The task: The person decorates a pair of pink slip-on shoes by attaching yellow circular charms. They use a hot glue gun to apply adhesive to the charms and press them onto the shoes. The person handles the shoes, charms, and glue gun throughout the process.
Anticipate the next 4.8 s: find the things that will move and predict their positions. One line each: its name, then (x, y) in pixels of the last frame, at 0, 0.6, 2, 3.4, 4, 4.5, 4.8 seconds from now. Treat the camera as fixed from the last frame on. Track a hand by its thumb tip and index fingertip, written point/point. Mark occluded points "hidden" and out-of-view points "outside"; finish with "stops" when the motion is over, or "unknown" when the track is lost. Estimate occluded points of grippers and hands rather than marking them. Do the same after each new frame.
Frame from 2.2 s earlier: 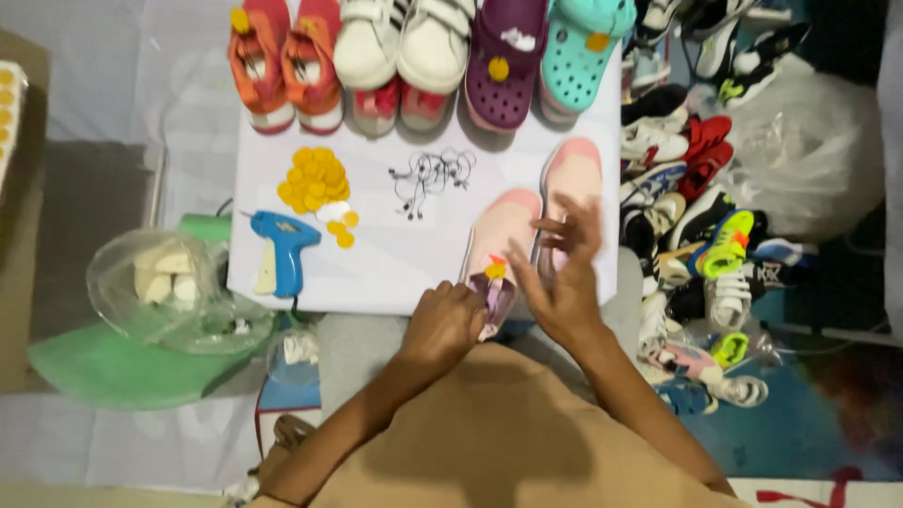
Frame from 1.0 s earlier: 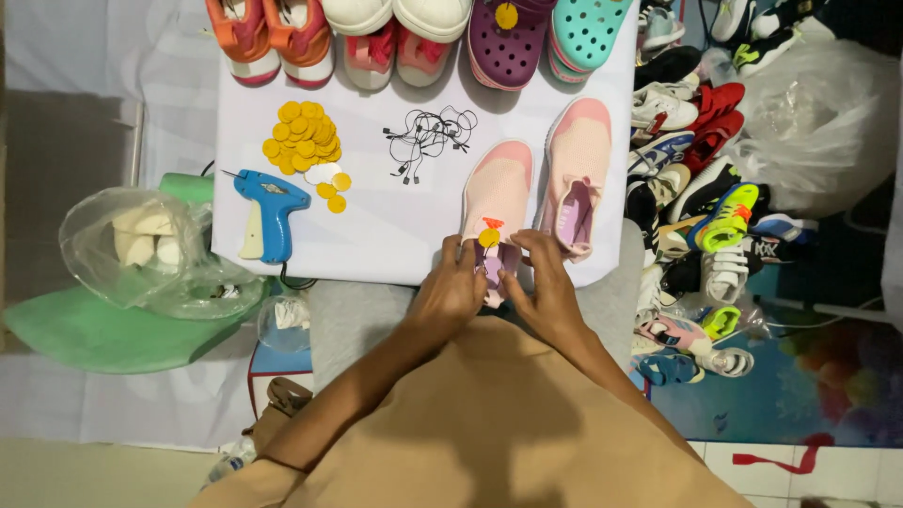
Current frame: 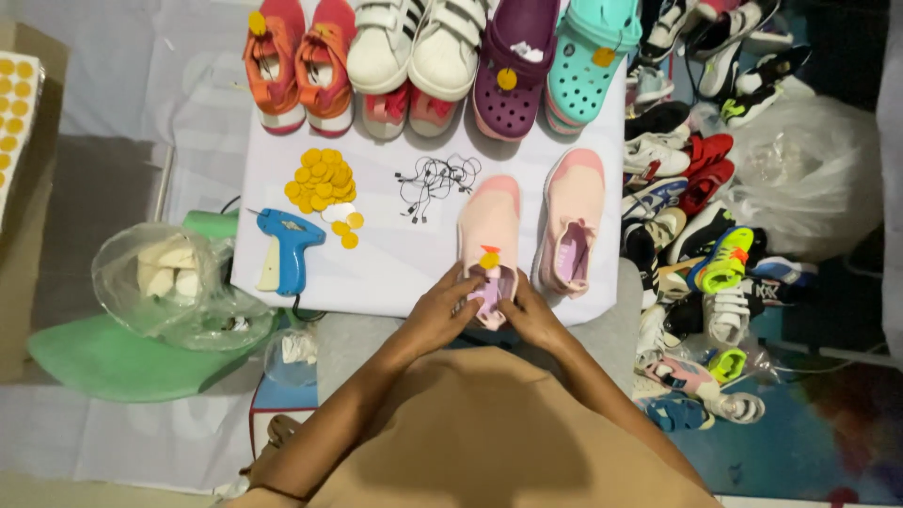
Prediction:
yellow round tag: (488, 261) hidden hidden hidden hidden (504, 276) (513, 264)
left hand: (478, 305)/(482, 282) (467, 225)/(459, 192) (468, 317)/(453, 257) (480, 253)/(488, 247) (475, 253)/(486, 238) (476, 251)/(478, 238) (464, 245)/(465, 241)
right hand: (497, 303)/(504, 266) (508, 312)/(515, 276) (517, 280)/(514, 255) (484, 290)/(501, 261) (482, 266)/(487, 259) (512, 248)/(508, 236) (523, 241)/(517, 219)

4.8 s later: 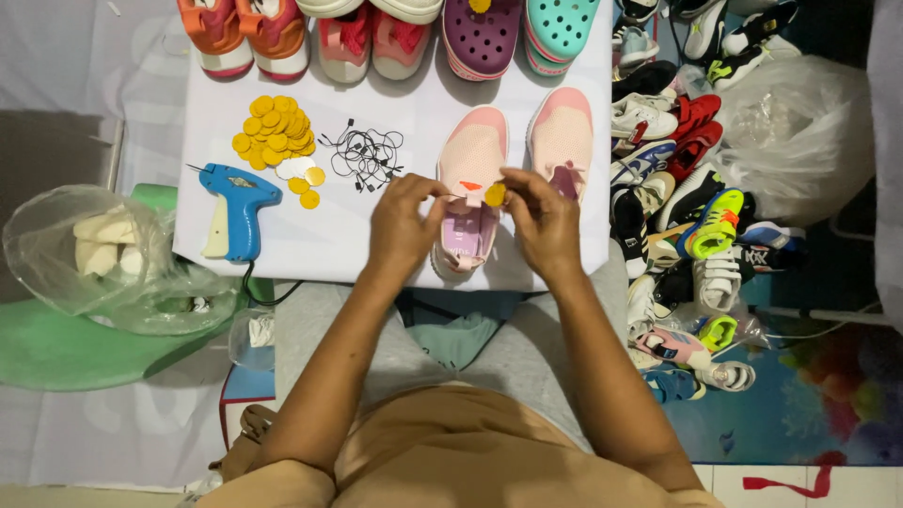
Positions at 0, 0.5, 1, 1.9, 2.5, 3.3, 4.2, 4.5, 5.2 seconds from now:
yellow round tag: (495, 195) (484, 184) (494, 180) hidden hidden hidden (485, 207) (481, 203) (473, 196)
black string loop: (463, 219) (455, 243) (446, 222) (466, 192) (478, 186) (479, 204) (498, 201) (488, 222) hidden
left hand: (443, 204)/(444, 198) (427, 239)/(430, 238) (446, 234)/(454, 216) (474, 208)/(474, 177) (467, 231)/(466, 195) (463, 251)/(467, 229) (471, 212)/(482, 205) (464, 217)/(481, 202) (461, 236)/(466, 220)
right hand: (510, 195)/(503, 169) (497, 177)/(488, 147) (504, 169)/(490, 133) (482, 190)/(475, 135) (492, 181)/(491, 135) (494, 183)/(486, 149) (520, 199)/(520, 165) (496, 246)/(494, 220) (487, 248)/(478, 243)

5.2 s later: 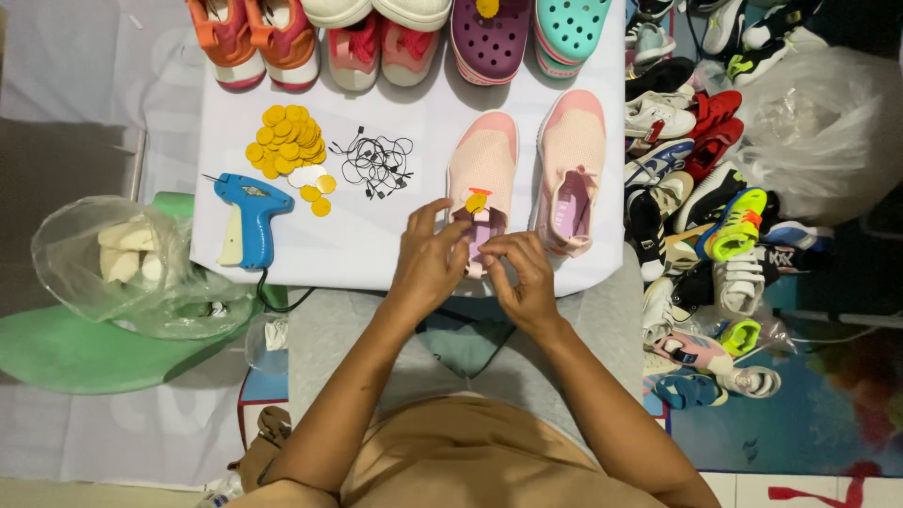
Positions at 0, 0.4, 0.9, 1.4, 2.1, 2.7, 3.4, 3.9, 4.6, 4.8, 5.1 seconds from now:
left hand: (463, 242)/(468, 226) (460, 254)/(455, 228) (476, 238)/(469, 219) (476, 238)/(472, 232) (460, 236)/(462, 230) (471, 243)/(469, 240) (456, 225)/(458, 224) (455, 223)/(464, 226) (471, 243)/(465, 234) (471, 246)/(466, 230) (463, 242)/(460, 206)
right hand: (488, 255)/(479, 250) (489, 253)/(482, 250) (485, 222)/(486, 211) (485, 220)/(485, 218) (479, 223)/(481, 211) (495, 194)/(490, 190) (491, 204)/(488, 189) (484, 210)/(471, 192) (495, 210)/(478, 188) (496, 226)/(491, 187) (484, 241)/(503, 200)

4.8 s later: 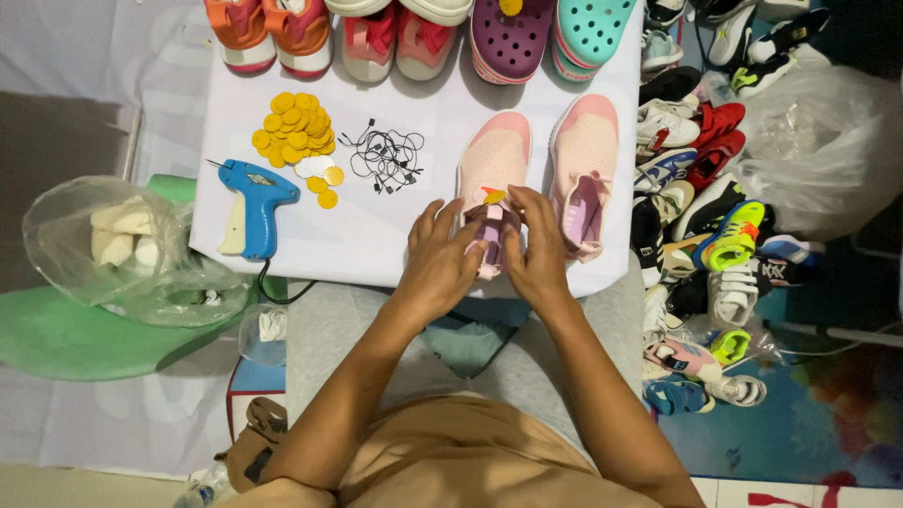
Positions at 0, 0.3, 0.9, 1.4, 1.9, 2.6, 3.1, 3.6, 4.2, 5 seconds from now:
pink slip-on shoe with orange logo: (492, 188) (492, 188) (493, 185) (494, 186) (494, 187) (490, 188) (488, 189) (488, 190) (487, 192) (475, 197)
pink slip-on shoe: (583, 175) (583, 175) (583, 175) (583, 175) (583, 175) (583, 175) (582, 175) (556, 198) (550, 204) (546, 208)
left hand: (483, 246)/(477, 229) (477, 242)/(476, 204) (493, 214)/(497, 206) (476, 253)/(480, 227) (492, 274)/(472, 228) (494, 274)/(465, 234) (493, 273)/(464, 232) (492, 272)/(463, 236) (493, 274)/(472, 233) (484, 276)/(457, 253)
right hand: (510, 227)/(508, 187) (497, 241)/(519, 201) (503, 244)/(522, 204) (501, 246)/(517, 208) (496, 265)/(517, 211) (503, 268)/(535, 233) (544, 234)/(589, 215) (516, 272)/(539, 270) (501, 283)/(526, 255) (495, 281)/(520, 258)

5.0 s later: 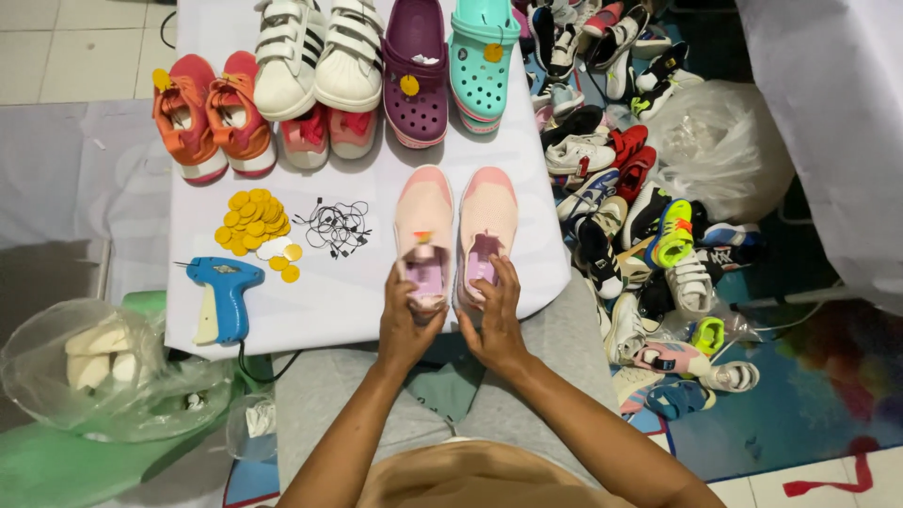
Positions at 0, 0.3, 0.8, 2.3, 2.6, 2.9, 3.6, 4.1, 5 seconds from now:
pink slip-on shoe with orange logo: (425, 240) (426, 238) (416, 243) (213, 177) (153, 108) (165, 105) (205, 104) (213, 73) (266, 70)
left hand: (447, 307)/(418, 291) (448, 308)/(418, 280) (435, 315)/(399, 287) (281, 262)/(217, 251) (203, 159)/(123, 121) (193, 119)/(118, 85) (209, 93)/(190, 91) (216, 59)/(187, 47) (291, 89)/(241, 54)
right hand: (456, 309)/(471, 283) (457, 308)/(473, 281) (435, 311)/(453, 282) (389, 325)/(387, 297) (397, 332)/(392, 309) (402, 332)/(395, 317) (396, 332)/(392, 322) (402, 341)/(394, 329) (398, 341)/(396, 330)

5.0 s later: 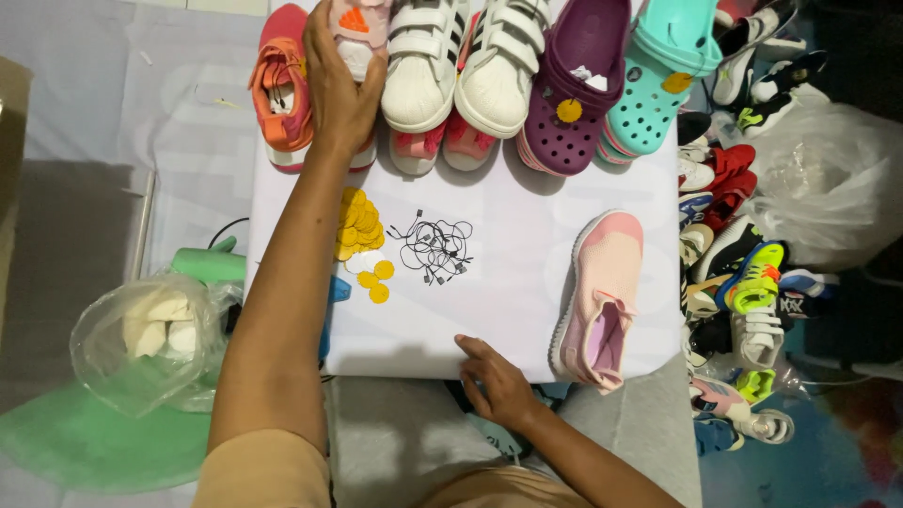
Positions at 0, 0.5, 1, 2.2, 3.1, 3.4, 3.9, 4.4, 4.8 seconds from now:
pink slip-on shoe: (598, 299) (598, 299) (608, 294) (575, 288) (582, 271) (605, 293) stops
blue tagging gun: (334, 299) (334, 299) (334, 299) (334, 299) (303, 277) (305, 292) (388, 320) (602, 373) (615, 367)
left hand: (379, 55)/(324, 1) (466, 248)/(463, 228) (560, 340)/(562, 317) (464, 285)/(462, 267) (336, 293)/(288, 278) (324, 309)/(282, 293) (404, 337)/(357, 320) (556, 396)/(546, 345) (557, 363)/(556, 349)
right hand: (463, 377)/(464, 367) (458, 387)/(454, 365) (570, 365)/(616, 345) (546, 361)/(578, 337) (557, 340)/(590, 333) (532, 373)/(608, 356) outside (558, 380)/(534, 330) (564, 343)/(549, 320)

